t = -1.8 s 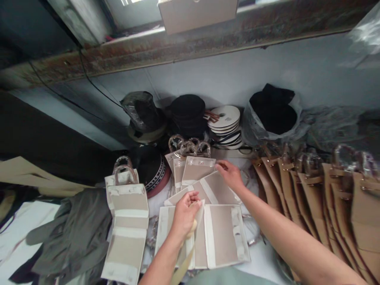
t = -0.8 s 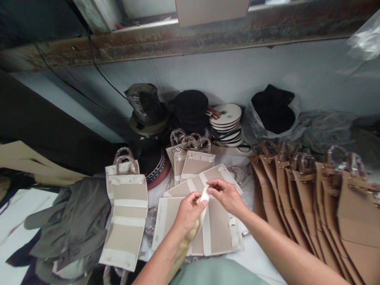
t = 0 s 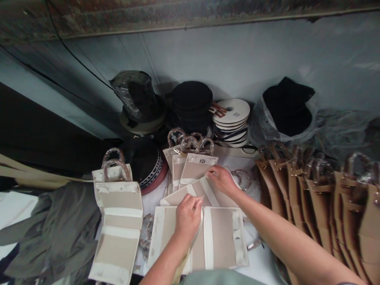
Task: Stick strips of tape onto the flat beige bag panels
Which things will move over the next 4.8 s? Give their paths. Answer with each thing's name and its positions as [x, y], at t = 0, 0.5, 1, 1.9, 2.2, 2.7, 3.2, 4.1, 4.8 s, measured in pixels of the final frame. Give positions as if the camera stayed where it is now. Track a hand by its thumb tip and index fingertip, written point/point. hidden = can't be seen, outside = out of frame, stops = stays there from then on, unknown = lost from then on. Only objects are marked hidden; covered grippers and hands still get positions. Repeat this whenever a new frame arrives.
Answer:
long cream tape strip: [188, 255] [190, 237] [191, 238] [188, 258] [192, 242] [191, 240] [192, 241] [191, 241] [185, 250]
left hand: [201, 200]/[204, 203] [199, 208]/[200, 200] [201, 209]/[198, 199] [199, 211]/[202, 217] [198, 209]/[199, 213] [198, 208]/[199, 211] [198, 210]/[199, 213] stops
right hand: [207, 174]/[206, 178] [203, 160]/[202, 160] [209, 153]/[209, 155] [205, 197]/[205, 200] [199, 163]/[197, 165] [193, 159]/[193, 159] [195, 154]/[197, 155] [214, 149]/[212, 155] [240, 225]/[240, 216]

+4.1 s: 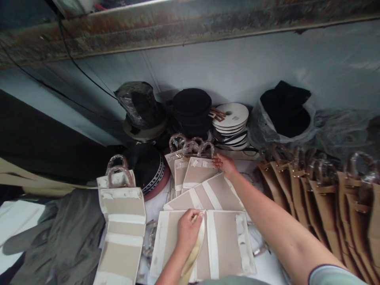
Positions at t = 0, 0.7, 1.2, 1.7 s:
long cream tape strip: [195, 248] [189, 257] [185, 248] [186, 240]
beige bag panel with handles: [204, 244] [201, 246] [209, 216] [204, 211]
left hand: [201, 214]/[202, 217] [200, 217]/[201, 218] [199, 197]/[199, 199] [195, 195]/[196, 196]
right hand: [215, 153]/[213, 159] [245, 230]/[244, 221] [245, 182]/[244, 179] [238, 205]/[237, 207]

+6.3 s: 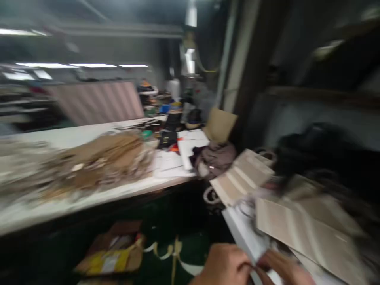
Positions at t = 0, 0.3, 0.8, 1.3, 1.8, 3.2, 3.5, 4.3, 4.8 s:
long cream tape strip: [193, 270] [285, 254] [278, 236] [274, 224] [288, 221] [311, 234] [319, 239] [287, 230] [282, 233]
beige bag panel with handles: [303, 234] [303, 234] [299, 220] [291, 219] stops
left hand: [250, 274]/[251, 276] [277, 244]/[277, 255] [327, 246]/[329, 255] [300, 222]/[297, 226] [292, 224]/[295, 224] [316, 232]/[316, 236] [320, 232]/[316, 237] [306, 230]/[307, 229] [307, 232]/[308, 229]
right hand: [238, 254]/[237, 254] [295, 260]/[289, 256] [368, 258]/[364, 262] [361, 256]/[356, 261] [360, 259]/[360, 268] [328, 234]/[325, 231] [341, 238]/[336, 239] [356, 242]/[354, 243] [356, 241]/[351, 245]

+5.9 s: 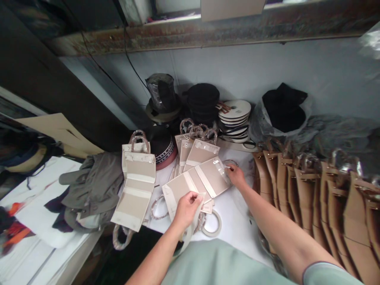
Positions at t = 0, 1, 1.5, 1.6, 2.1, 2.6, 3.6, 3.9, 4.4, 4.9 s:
long cream tape strip: [190, 230] [204, 207] [191, 216] [190, 213] [191, 212] [194, 205] [197, 195] [198, 189] [195, 195] [197, 191]
beige bag panel with handles: [197, 186] [197, 186] [197, 186] [197, 186] [195, 187] [199, 194] [198, 198] stops
beige bag panel with handles: [201, 154] [201, 154] [201, 154] [201, 154] [201, 154] [206, 159] [193, 159] stops
left hand: [202, 197]/[201, 202] [207, 195]/[208, 200] [199, 196]/[202, 193] [199, 196]/[202, 192] [200, 195]/[201, 191] [196, 197]/[198, 196] [199, 193]/[197, 196] [197, 188]/[200, 193] stops
right hand: [227, 168]/[225, 166] [215, 168]/[216, 173] [216, 160]/[216, 163] [216, 160]/[217, 162] [218, 155]/[218, 152] [220, 156]/[221, 155] [203, 188]/[202, 192] [204, 181]/[204, 185] [204, 144]/[203, 146] [204, 146]/[205, 145]

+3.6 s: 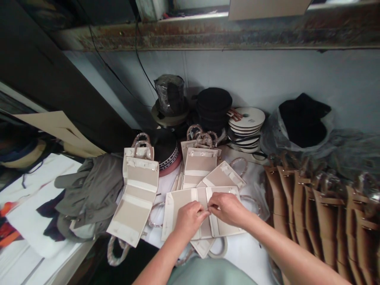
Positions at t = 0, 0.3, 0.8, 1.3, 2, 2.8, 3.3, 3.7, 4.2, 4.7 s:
long cream tape strip: [205, 214] [206, 206] [202, 211] [204, 207] [205, 205] [200, 215] [200, 215] [202, 211] [200, 211] [196, 213]
left hand: [207, 212]/[205, 214] [206, 205]/[208, 210] [205, 202]/[205, 206] [205, 201]/[205, 206] [205, 211]/[206, 203] [202, 211]/[204, 211] [204, 206]/[204, 210] [203, 205]/[203, 209] [202, 201]/[199, 208] [199, 200]/[195, 209]
right hand: [213, 207]/[211, 211] [213, 198]/[213, 201] [212, 153]/[212, 155] [212, 155]/[213, 153] [218, 161]/[217, 163] [208, 207]/[206, 208] [205, 158]/[205, 160] [203, 152]/[203, 153] [205, 152]/[206, 151] [199, 204]/[201, 205]

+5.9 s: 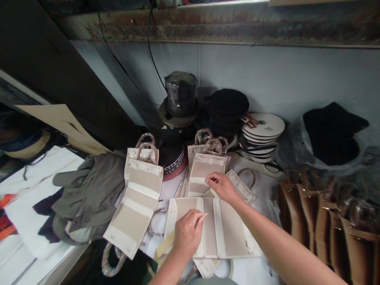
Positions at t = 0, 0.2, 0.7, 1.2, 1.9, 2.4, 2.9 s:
long cream tape strip: [166, 245] [165, 245] [163, 245] [163, 270] [98, 234] [105, 221] hidden
beige bag panel with handles: [137, 203] [137, 203] [137, 203] [137, 203] [139, 197] [128, 203] [193, 222]
left hand: [201, 216]/[204, 219] [201, 217]/[203, 220] [199, 226]/[203, 220] [163, 265]/[163, 270] [100, 214]/[107, 218] [111, 203]/[116, 206] unknown
right hand: [207, 181]/[205, 184] [202, 163]/[201, 165] [197, 161]/[198, 160] unknown

